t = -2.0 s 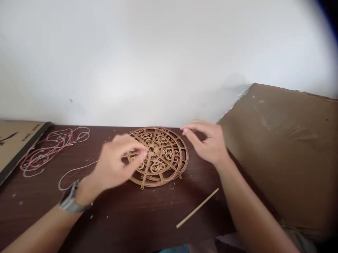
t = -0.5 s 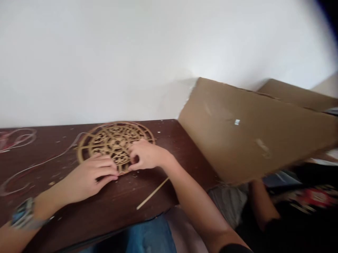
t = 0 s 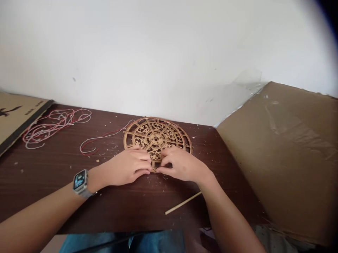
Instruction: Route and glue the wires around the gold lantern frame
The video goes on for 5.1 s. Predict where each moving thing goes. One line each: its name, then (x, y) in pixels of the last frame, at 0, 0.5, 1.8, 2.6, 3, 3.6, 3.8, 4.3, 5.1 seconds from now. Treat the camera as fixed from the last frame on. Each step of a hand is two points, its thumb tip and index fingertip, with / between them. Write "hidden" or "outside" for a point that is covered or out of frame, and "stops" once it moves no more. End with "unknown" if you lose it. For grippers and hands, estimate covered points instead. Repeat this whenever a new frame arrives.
left hand: (150, 170)/(149, 175) (150, 170)/(149, 174) (152, 173)/(151, 172) (150, 166)/(155, 166) (151, 167)/(154, 169) (152, 168)/(154, 170) (153, 167)/(153, 170) (152, 167)/(151, 172) (152, 167)/(151, 171)
right hand: (158, 170)/(165, 173) (165, 160)/(164, 164) (162, 174)/(160, 176) (159, 171)/(158, 173) (158, 173)/(158, 173) (160, 170)/(159, 173) (160, 170)/(159, 173) (160, 170)/(159, 173) (175, 159)/(173, 162)

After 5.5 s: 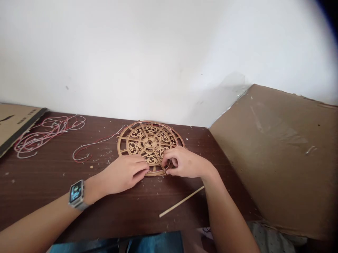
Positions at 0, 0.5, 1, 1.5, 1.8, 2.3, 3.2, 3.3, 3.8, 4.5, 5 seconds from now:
round gold lantern frame with red and white wires: (149, 144) (149, 144) (147, 141) (146, 144) (146, 142) (145, 140) (145, 138) (146, 137) (148, 139) stops
left hand: (147, 170)/(147, 173) (146, 168)/(146, 172) (114, 128)/(112, 136) (130, 141)/(127, 138) (132, 141)/(129, 133) (132, 142)/(129, 133) (130, 141)/(125, 130) (130, 142)/(126, 130) (132, 142)/(127, 131) stops
right hand: (169, 171)/(164, 169) (168, 170)/(166, 171) (171, 158)/(168, 162) (166, 166)/(165, 170) (163, 172)/(165, 176) (164, 172)/(164, 175) (174, 175)/(169, 172) (173, 176)/(167, 173) (175, 175)/(168, 174) (173, 173)/(167, 173) (165, 167)/(162, 167)

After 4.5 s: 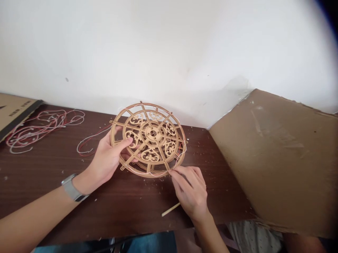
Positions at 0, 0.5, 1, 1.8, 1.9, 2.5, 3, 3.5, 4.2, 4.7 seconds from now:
round gold lantern frame with red and white wires: (151, 136) (152, 137) (144, 117) (147, 126) (147, 126) (147, 123) (148, 122) (158, 117) stops
left hand: (136, 139)/(129, 127) (138, 140)/(130, 128) (121, 129)/(111, 113) (131, 131)/(120, 116) (131, 131)/(119, 116) (124, 129)/(115, 116) (124, 126)/(119, 117) (146, 160)/(153, 155) (145, 159)/(149, 159) (144, 157)/(149, 157)
right hand: (176, 172)/(170, 173) (170, 166)/(167, 167) (194, 140)/(187, 155) (176, 138)/(179, 145) (177, 138)/(179, 144) (166, 164)/(159, 161) (166, 162)/(162, 159) (168, 158)/(164, 155) stops

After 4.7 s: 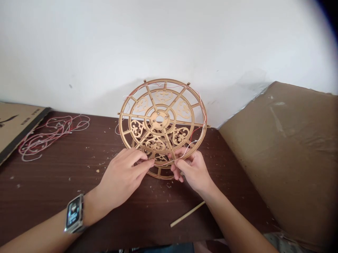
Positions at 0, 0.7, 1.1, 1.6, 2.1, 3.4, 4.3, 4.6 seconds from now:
left hand: (149, 163)/(154, 163) (149, 164)/(157, 165) (149, 162)/(153, 163) (147, 159)/(149, 163) (146, 160)/(145, 166) (146, 160)/(143, 164) (162, 167)/(157, 166) (158, 165)/(155, 167)
right hand: (175, 162)/(168, 158) (174, 163)/(167, 158) (173, 162)/(166, 157) (172, 163)/(165, 158) (170, 164)/(164, 159) (168, 165)/(163, 160) (168, 165)/(164, 163) (166, 165)/(164, 164)

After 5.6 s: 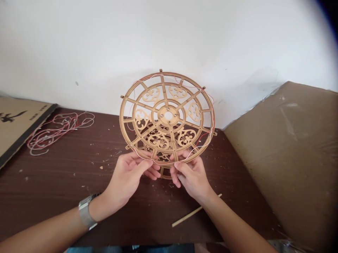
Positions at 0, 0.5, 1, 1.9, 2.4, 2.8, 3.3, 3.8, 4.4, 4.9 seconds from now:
left hand: (157, 159)/(155, 158) (155, 160)/(154, 162) (151, 159)/(151, 163) (149, 155)/(150, 159) (151, 155)/(151, 160) (157, 155)/(156, 163) (157, 156)/(155, 163) (154, 156)/(150, 160) (163, 161)/(156, 160) (163, 165)/(153, 161)
right hand: (172, 161)/(171, 160) (171, 162)/(170, 161) (167, 163)/(167, 162) (167, 166)/(162, 161) (170, 165)/(165, 161) (173, 164)/(170, 161) stops

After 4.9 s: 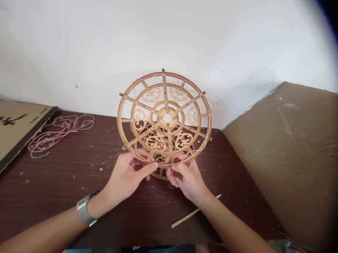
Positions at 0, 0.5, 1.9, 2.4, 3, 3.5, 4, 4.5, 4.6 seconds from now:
round gold lantern frame with red and white wires: (167, 119) (166, 122) (171, 118) (170, 119) (169, 119) (170, 119) (170, 118) (177, 118) (177, 117)
left hand: (161, 167)/(152, 163) (157, 161)/(151, 160) (150, 152)/(145, 150) (153, 155)/(144, 151) (150, 156)/(144, 153) (150, 156)/(144, 151) (149, 156)/(143, 154) (140, 148)/(138, 153) (138, 148)/(135, 150)

